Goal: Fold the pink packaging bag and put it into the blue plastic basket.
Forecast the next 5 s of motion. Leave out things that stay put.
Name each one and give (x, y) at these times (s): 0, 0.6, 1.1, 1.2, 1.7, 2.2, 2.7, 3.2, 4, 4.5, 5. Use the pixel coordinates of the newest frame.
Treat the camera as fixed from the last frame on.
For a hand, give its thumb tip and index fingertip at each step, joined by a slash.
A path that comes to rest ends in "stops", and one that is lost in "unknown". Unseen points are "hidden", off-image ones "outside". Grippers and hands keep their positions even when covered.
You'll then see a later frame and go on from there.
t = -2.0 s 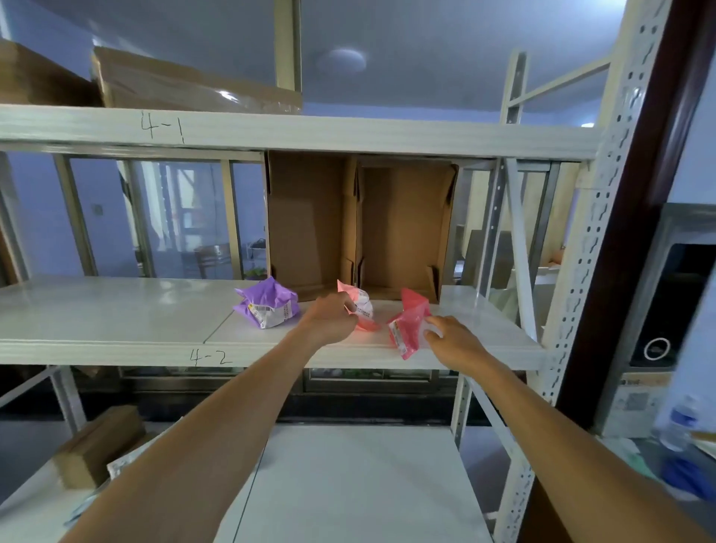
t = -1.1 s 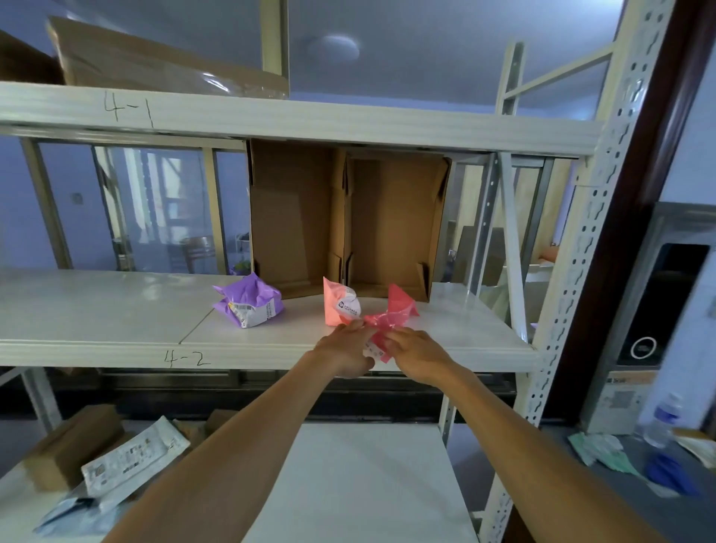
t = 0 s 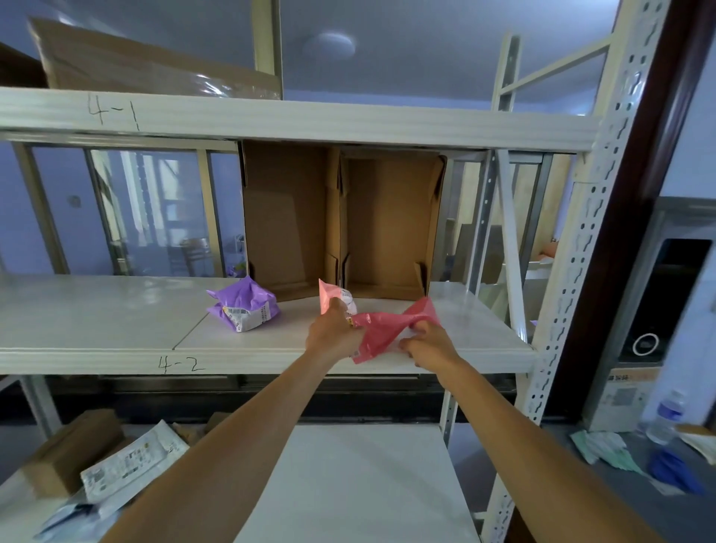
pink packaging bag: (389, 328) (384, 340) (381, 331) (380, 333) (382, 338) (394, 351) (394, 347) (396, 351) (396, 352) (393, 359) (397, 370)
left hand: (362, 326)/(342, 308) (369, 346)/(362, 343) (388, 331)/(383, 337) (381, 330)/(380, 333) (384, 342)/(384, 335) (381, 330)/(378, 315) (392, 363)/(390, 335) (392, 361)/(390, 333) (404, 380)/(391, 341) (394, 385)/(383, 351) (379, 381)/(388, 383)
right hand: (399, 339)/(404, 327) (397, 341)/(394, 334) (395, 339)/(386, 334) (392, 334)/(385, 330) (393, 332)/(388, 329) (423, 340)/(428, 328) (395, 339)/(397, 337) (386, 329)/(388, 318) (384, 321)/(390, 311) (394, 335)/(403, 327) (397, 369)/(421, 349)

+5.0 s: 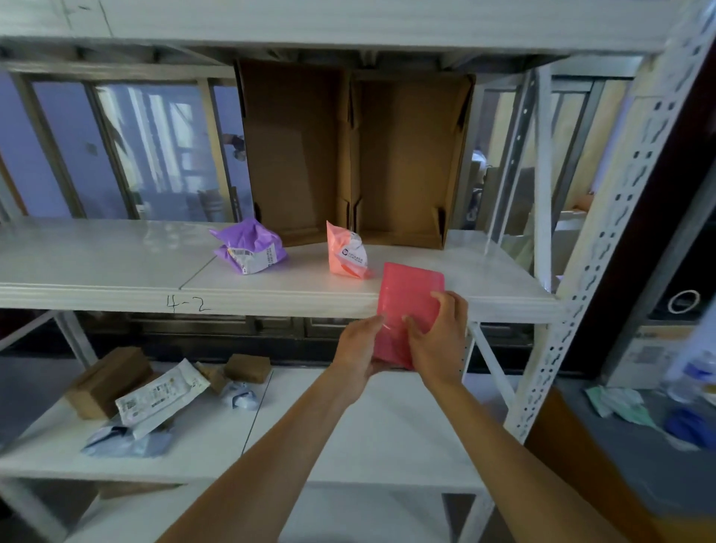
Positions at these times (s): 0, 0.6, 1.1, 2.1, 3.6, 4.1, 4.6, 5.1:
pink packaging bag: (406, 315) (373, 417) (341, 519) outside hidden outside stops
left hand: (386, 325)/(395, 328) (355, 445)/(359, 435) outside outside unknown
right hand: (406, 315)/(433, 295) (389, 427)/(389, 423) (358, 533)/outside outside unknown

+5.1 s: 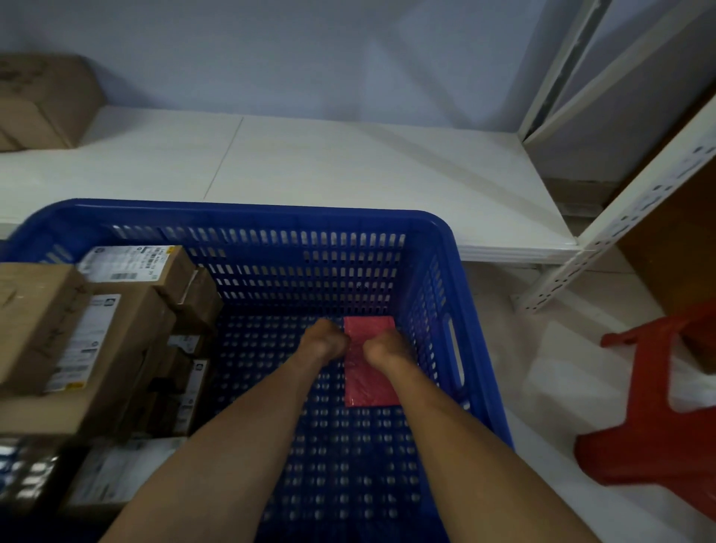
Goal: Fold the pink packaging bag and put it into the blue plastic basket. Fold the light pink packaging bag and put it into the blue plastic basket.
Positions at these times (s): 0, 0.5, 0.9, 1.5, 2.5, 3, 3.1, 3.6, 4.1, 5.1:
left hand: (342, 340)/(341, 349) (323, 299)/(326, 304) (340, 14)/(348, 62) unknown
right hand: (374, 346)/(373, 350) (377, 312)/(376, 322) outside/(475, 45) unknown

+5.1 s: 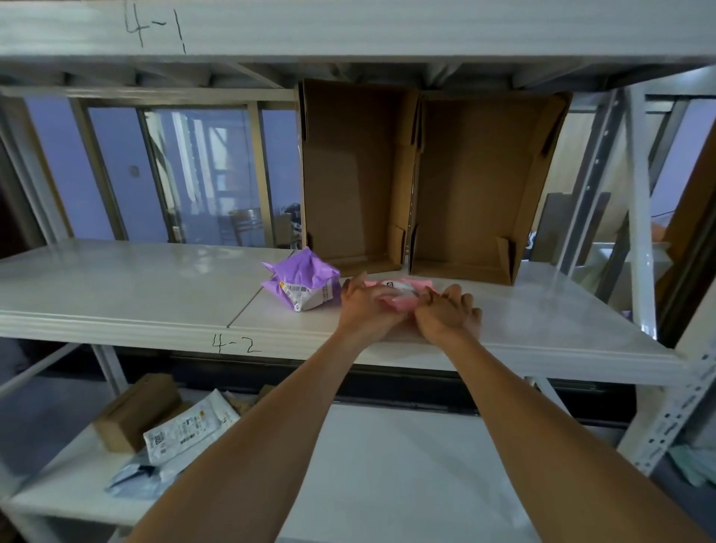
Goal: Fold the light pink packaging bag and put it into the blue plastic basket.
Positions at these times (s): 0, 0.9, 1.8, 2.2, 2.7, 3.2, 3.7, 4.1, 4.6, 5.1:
light pink packaging bag: (399, 294) (398, 298) (405, 298) (412, 295) (413, 301) (415, 299) (406, 312) (404, 313) (410, 315) (401, 293)
left hand: (409, 304)/(399, 290) (385, 297)/(386, 301) (412, 319)/(382, 287) (419, 327)/(401, 292) (418, 323)/(393, 292) (408, 309)/(393, 295) (387, 295)/(386, 294) (397, 304)/(388, 295) (401, 294)/(393, 308) (375, 281)/(373, 281)
right hand: (426, 292)/(430, 299) (430, 303)/(434, 302) (413, 304)/(409, 298) (414, 292)/(411, 289) (415, 293)/(433, 312) (424, 287)/(437, 322) (424, 288)/(430, 310) (421, 298)/(424, 307) (430, 308)/(431, 280) (424, 287)/(432, 301)

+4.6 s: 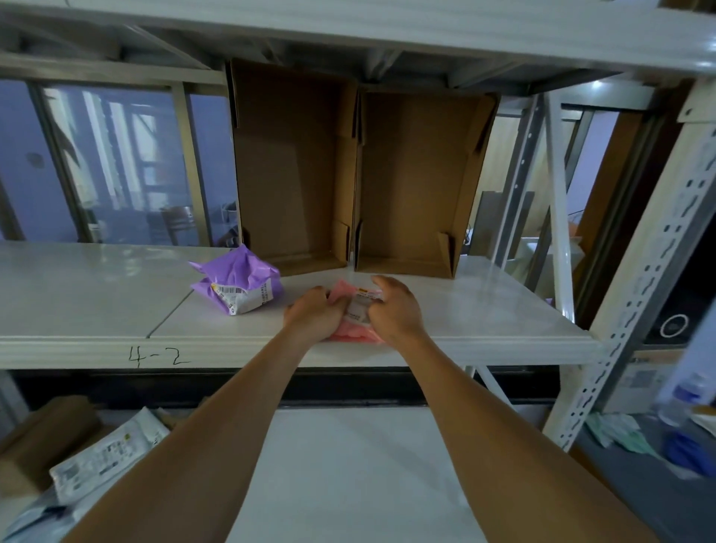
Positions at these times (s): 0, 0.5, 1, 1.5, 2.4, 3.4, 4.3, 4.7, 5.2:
light pink packaging bag: (357, 312) (345, 293) (350, 292) (357, 384) outside outside outside outside outside
left hand: (346, 291)/(339, 306) (318, 278)/(317, 279) (318, 255)/(326, 270) (322, 336)/(333, 345) (308, 510)/(320, 509) outside outside outside outside
right hand: (376, 304)/(376, 275) (369, 283)/(378, 297) (379, 276)/(376, 284) (395, 346)/(388, 342) (380, 527)/(371, 534) outside outside outside outside

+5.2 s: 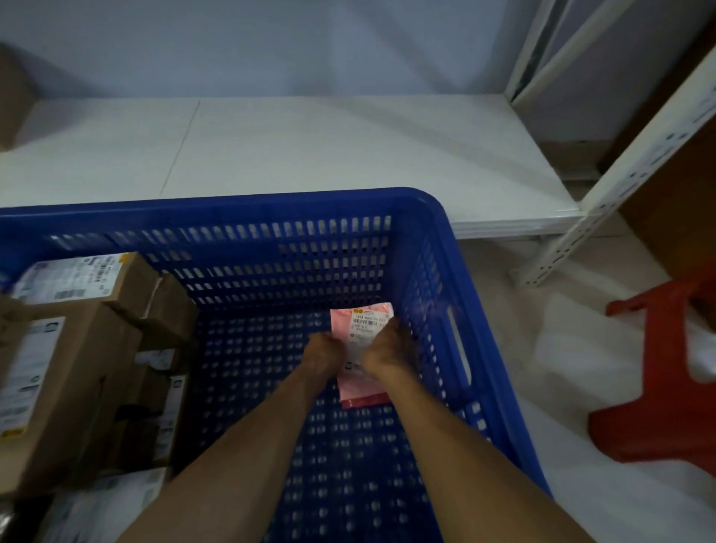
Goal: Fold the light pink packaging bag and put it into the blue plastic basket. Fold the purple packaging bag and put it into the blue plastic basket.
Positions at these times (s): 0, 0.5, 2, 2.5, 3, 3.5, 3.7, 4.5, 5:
right hand: (365, 348)/(389, 325) (358, 352)/(371, 352) unknown

